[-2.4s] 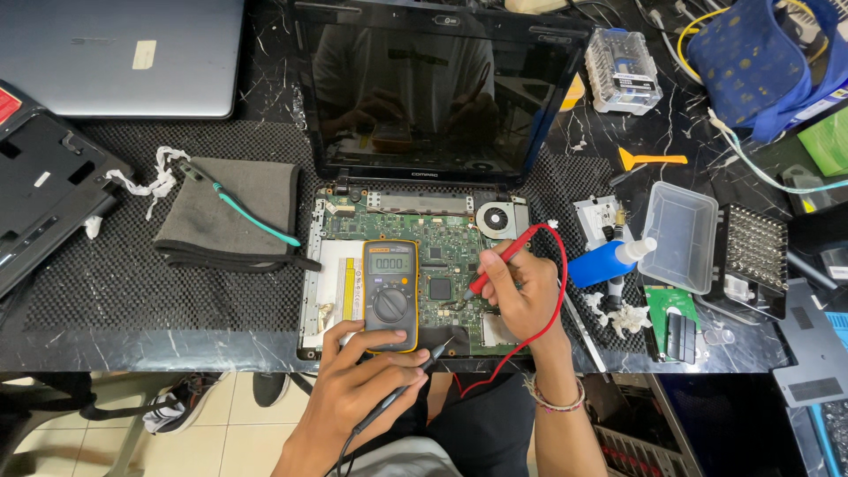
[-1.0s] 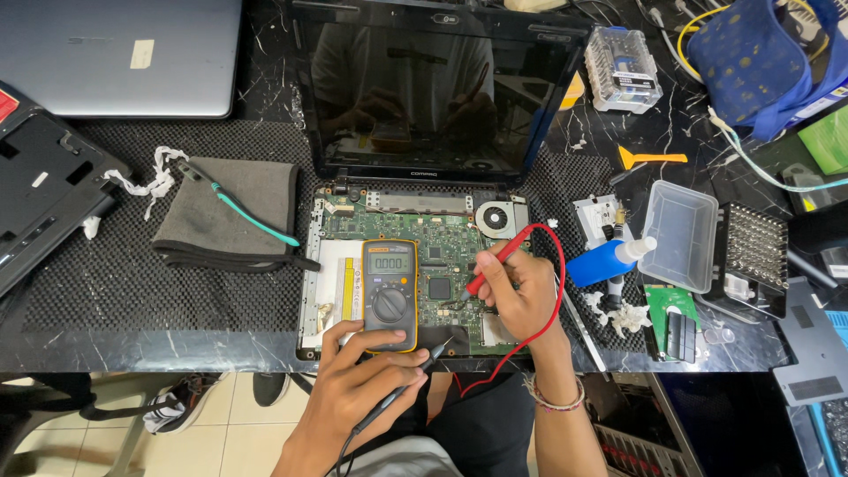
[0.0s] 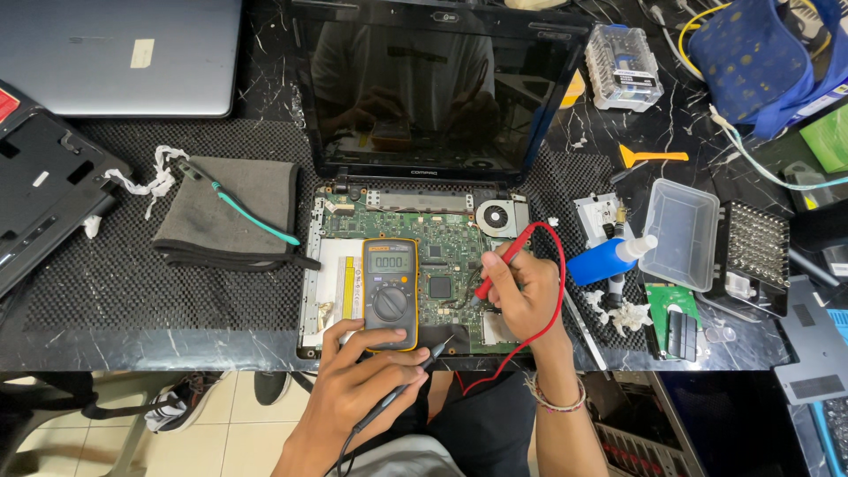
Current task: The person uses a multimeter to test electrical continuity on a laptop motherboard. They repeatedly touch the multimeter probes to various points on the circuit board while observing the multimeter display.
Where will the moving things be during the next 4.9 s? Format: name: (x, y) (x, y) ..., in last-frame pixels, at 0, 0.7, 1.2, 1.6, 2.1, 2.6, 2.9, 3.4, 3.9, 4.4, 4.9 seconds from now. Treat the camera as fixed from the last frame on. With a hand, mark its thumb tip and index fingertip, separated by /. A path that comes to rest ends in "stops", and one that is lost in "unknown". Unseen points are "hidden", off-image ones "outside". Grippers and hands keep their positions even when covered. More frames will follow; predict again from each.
right hand: (490, 255)/(484, 279) (489, 257)/(483, 281) (487, 258)/(482, 281) (486, 258)/(484, 284) (486, 259)/(481, 284) (485, 259)/(482, 285) (484, 260)/(485, 293) (484, 260)/(485, 293) (481, 264)/(484, 299) (482, 260)/(491, 294) (477, 266)/(490, 303)

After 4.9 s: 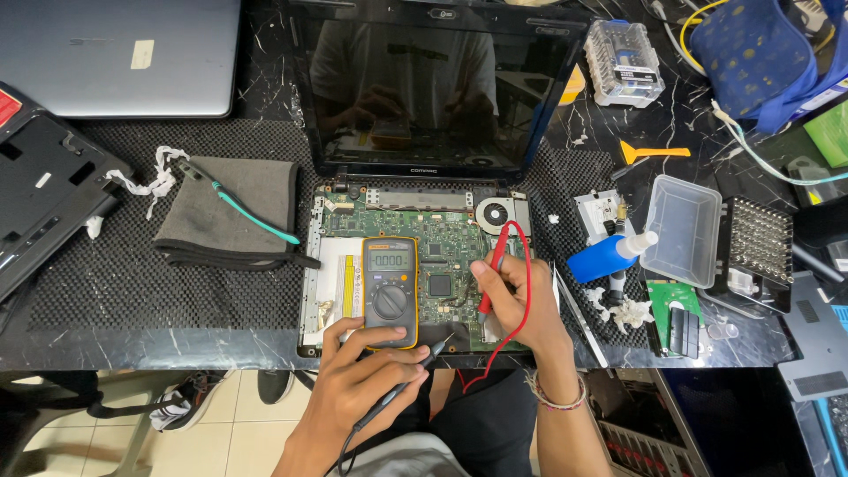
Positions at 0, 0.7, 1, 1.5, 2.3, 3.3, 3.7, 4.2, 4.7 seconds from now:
right hand: (475, 264)/(489, 301) (476, 266)/(498, 302) (471, 264)/(501, 299) (468, 270)/(495, 303) (466, 271)/(498, 302) (471, 260)/(496, 291) (471, 259)/(498, 294) (463, 269)/(507, 292) (462, 269)/(507, 292)

